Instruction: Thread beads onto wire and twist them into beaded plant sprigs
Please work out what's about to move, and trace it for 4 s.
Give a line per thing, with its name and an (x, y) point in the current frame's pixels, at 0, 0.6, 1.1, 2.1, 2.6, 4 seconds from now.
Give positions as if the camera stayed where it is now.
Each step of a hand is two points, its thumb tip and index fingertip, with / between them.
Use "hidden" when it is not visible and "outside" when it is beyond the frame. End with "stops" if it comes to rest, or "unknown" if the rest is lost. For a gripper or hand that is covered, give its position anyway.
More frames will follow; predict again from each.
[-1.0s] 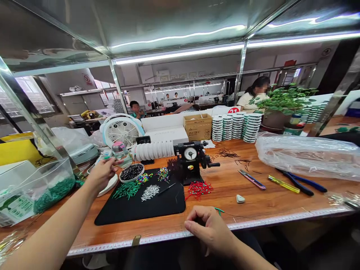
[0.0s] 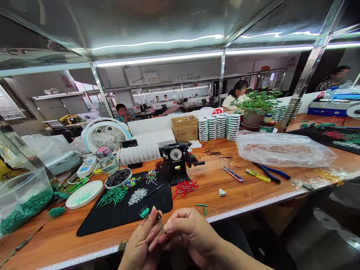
green bead bunch on wires: (145, 213) (144, 215) (140, 219) (144, 219) (159, 218) (153, 218)
left hand: (159, 210)/(163, 215) (158, 210)/(160, 220) (154, 213)/(158, 218) (163, 215)/(165, 224) (168, 224)/(167, 235) (162, 222)/(158, 241)
right hand: (167, 230)/(166, 233) (168, 230)/(167, 232) (169, 229)/(167, 229) (166, 225)/(168, 230) stops

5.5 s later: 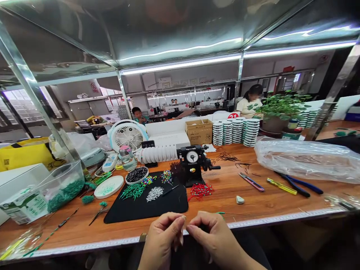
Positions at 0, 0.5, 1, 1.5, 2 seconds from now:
pink and blue utility knife: (252, 182) (252, 182) (247, 177) (204, 213) (175, 236)
left hand: (184, 217)/(186, 220) (169, 215)/(165, 209) (162, 214)/(162, 208) (161, 220)/(161, 221) (166, 229)/(165, 229)
right hand: (187, 225)/(189, 237) (213, 218)/(211, 219) (251, 180)/(252, 180) (208, 210)/(203, 225) (181, 235)/(182, 265)

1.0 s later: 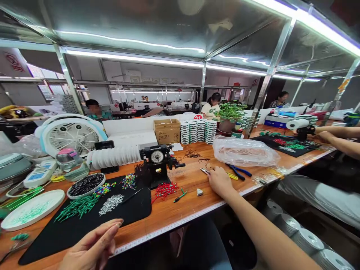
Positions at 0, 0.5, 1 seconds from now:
pink and blue utility knife: (206, 172) (162, 216) (126, 253)
left hand: (116, 229)/(119, 221) (114, 237)/(113, 238) (118, 246)/(117, 247)
right hand: (209, 173)/(210, 173) (168, 211)/(163, 228) (137, 247)/outside

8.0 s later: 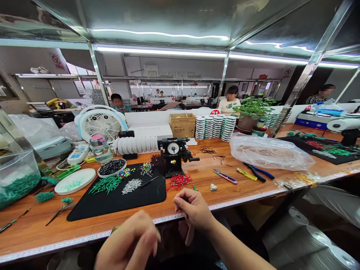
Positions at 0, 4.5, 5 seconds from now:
green stem piece with black tip: hidden (196, 187) (203, 196)
right hand: (174, 199)/(176, 207) (191, 203)/(187, 199) (169, 238)/(169, 233)

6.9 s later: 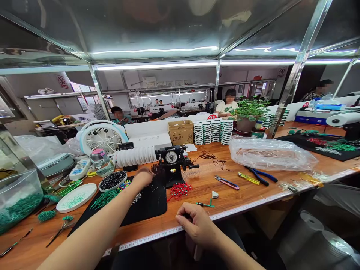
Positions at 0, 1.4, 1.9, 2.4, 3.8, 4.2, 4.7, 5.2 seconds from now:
thin wire with dark beads: hidden (167, 227) (173, 217) hidden (161, 221) stops
right hand: (178, 217)/(180, 224) (166, 242)/(165, 248) (169, 226)/(171, 233) (181, 210)/(182, 217) (170, 229)/(173, 238) (171, 229)/(174, 238) stops

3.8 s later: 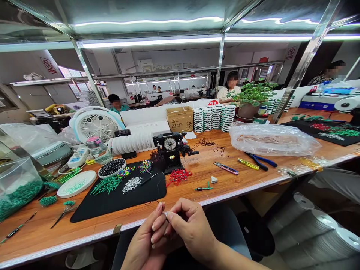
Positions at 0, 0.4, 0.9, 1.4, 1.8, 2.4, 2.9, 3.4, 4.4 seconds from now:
green stem piece with black tip: (203, 189) (203, 189) (203, 189) (203, 189) (203, 189) (203, 189) (203, 189) (203, 189) (188, 195)
thin wire with dark beads: (159, 205) (160, 205) (161, 206) (161, 205) (162, 206) (161, 205) (161, 203) (169, 197) (154, 195)
left hand: (161, 206)/(156, 226) (162, 205)/(157, 223) (164, 205)/(158, 226) (163, 204)/(159, 222) (164, 205)/(160, 221) (163, 205)/(161, 221) (167, 205)/(165, 229) (173, 200)/(177, 206) (167, 192)/(167, 198)
right hand: (168, 212)/(171, 220) (169, 213)/(172, 220) (170, 211)/(173, 220) (171, 213)/(174, 222) (171, 213)/(174, 222) (171, 214)/(174, 222) (169, 206)/(173, 218) (174, 196)/(178, 210) (177, 199)/(176, 200)

